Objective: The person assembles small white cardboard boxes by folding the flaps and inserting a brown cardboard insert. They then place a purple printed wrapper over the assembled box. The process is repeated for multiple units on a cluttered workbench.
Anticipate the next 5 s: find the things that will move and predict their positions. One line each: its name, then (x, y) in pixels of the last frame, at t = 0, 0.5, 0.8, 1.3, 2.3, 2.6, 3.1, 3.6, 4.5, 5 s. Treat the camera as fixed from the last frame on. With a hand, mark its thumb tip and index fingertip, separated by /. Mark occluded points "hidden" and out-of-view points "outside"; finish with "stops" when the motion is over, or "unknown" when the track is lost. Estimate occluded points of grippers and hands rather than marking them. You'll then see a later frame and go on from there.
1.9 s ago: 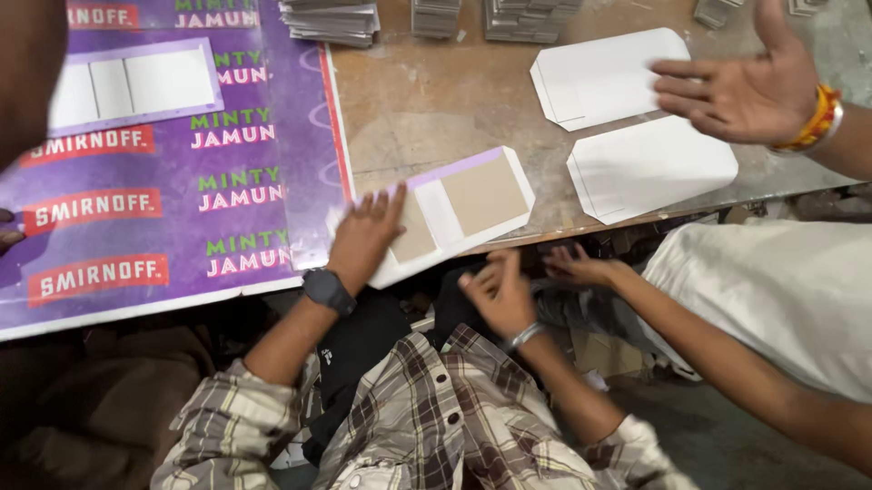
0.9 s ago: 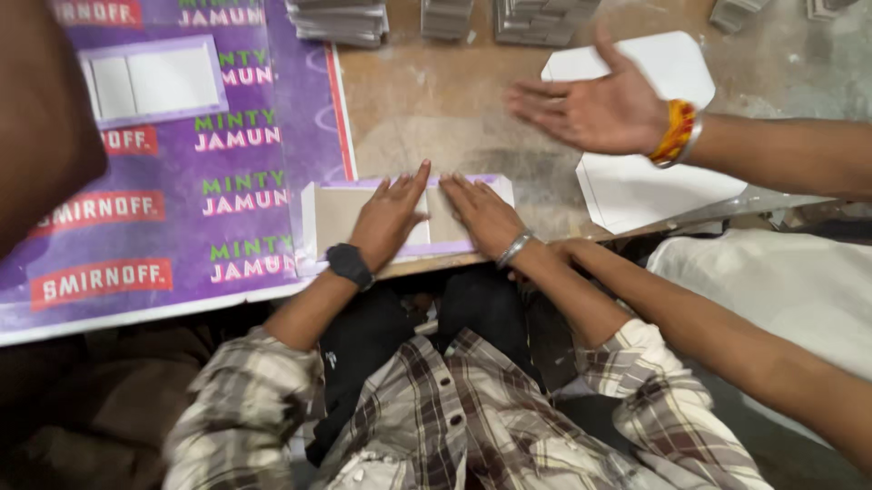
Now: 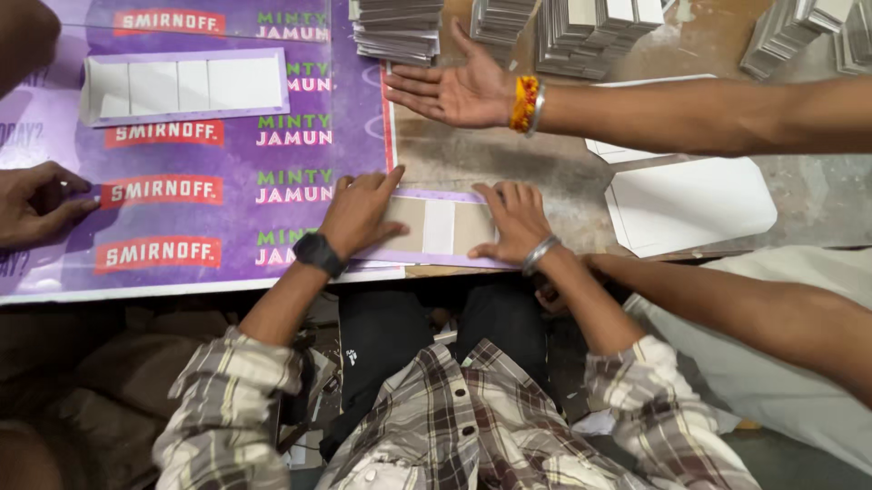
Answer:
purple-edged box cover with brown panels: (429, 227) (259, 108) (210, 80) stops
white die-cut wrapper sheet: (654, 116) (654, 116) (669, 81) (485, 173) (484, 194) (488, 193) (496, 195) (483, 199) (489, 207) (482, 217)
left hand: (402, 228)/(397, 167) (239, 144)/(200, 84) (334, 181)/(318, 120) (425, 193)/(380, 157) (414, 209)/(402, 197) (416, 201)/(406, 188) (441, 130)/(438, 113) (411, 211)/(397, 204) (414, 216)/(401, 208) (404, 219)/(416, 178)
right hand: (470, 255)/(481, 187) (458, 54)/(402, 96) (454, 31)/(388, 87) (433, 234)/(445, 210) (423, 222)/(430, 191) (426, 221)/(432, 194) (424, 216)/(429, 186) (423, 224)/(426, 195) (427, 230)/(430, 197) (482, 62)/(516, 12)

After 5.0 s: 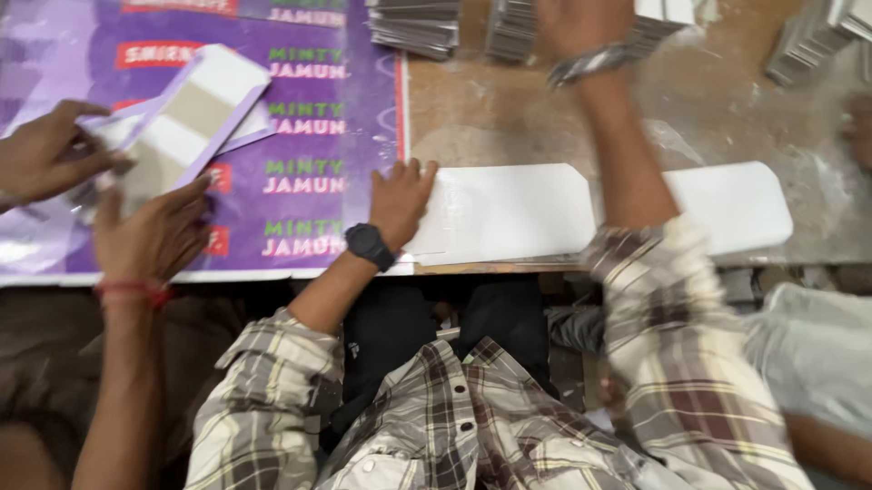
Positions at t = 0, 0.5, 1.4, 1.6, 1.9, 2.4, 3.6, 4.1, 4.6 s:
left hand: (417, 208)/(432, 166) (428, 206)/(433, 162) (434, 201)/(431, 187) (445, 208)/(440, 188) (447, 213)/(445, 193) (447, 215)/(446, 192) (446, 211)/(444, 192) (435, 213)/(433, 178) (417, 243)/(409, 201)

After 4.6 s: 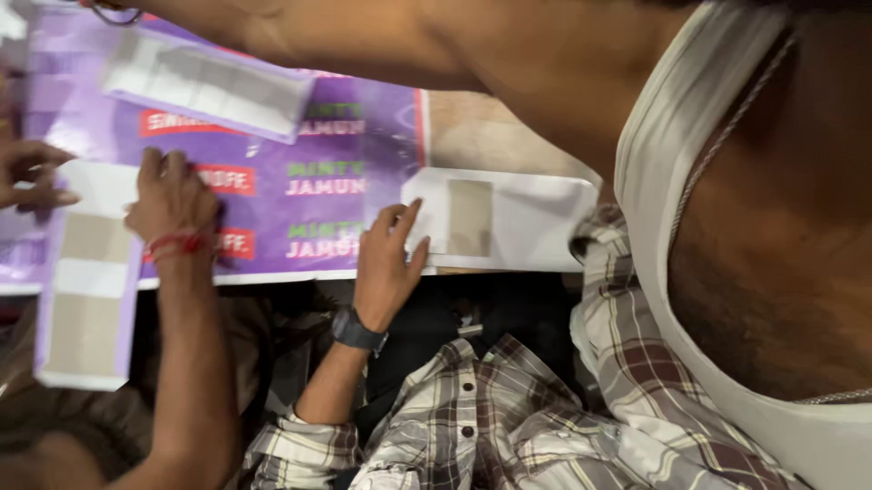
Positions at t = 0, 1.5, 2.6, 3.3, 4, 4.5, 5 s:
narrow cardboard strip: hidden (392, 304) (536, 249) (561, 264) (502, 229) (496, 219) (494, 217)
left hand: (424, 242)/(418, 201) (393, 294)/(362, 235) (473, 236)/(477, 195) (459, 235)/(461, 191) (473, 223)/(475, 192) (483, 228)/(482, 203) (482, 230)/(482, 204)
right hand: (479, 127)/(475, 110) (422, 266)/(423, 224) (539, 265)/(568, 236) (563, 268)/(593, 235) (504, 235)/(518, 210) (495, 230)/(508, 206) (493, 231)/(506, 201)

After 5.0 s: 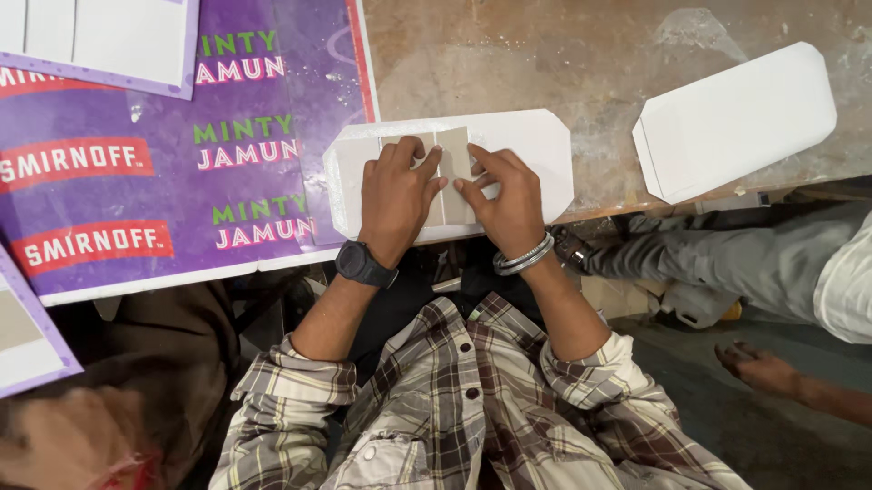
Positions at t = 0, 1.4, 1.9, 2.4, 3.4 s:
left hand: (444, 183)/(440, 151) (439, 181)/(434, 150) (445, 173)/(438, 123) (427, 154)/(415, 98) (472, 189)/(465, 151)
right hand: (457, 184)/(469, 145) (502, 126)/(539, 79) unknown

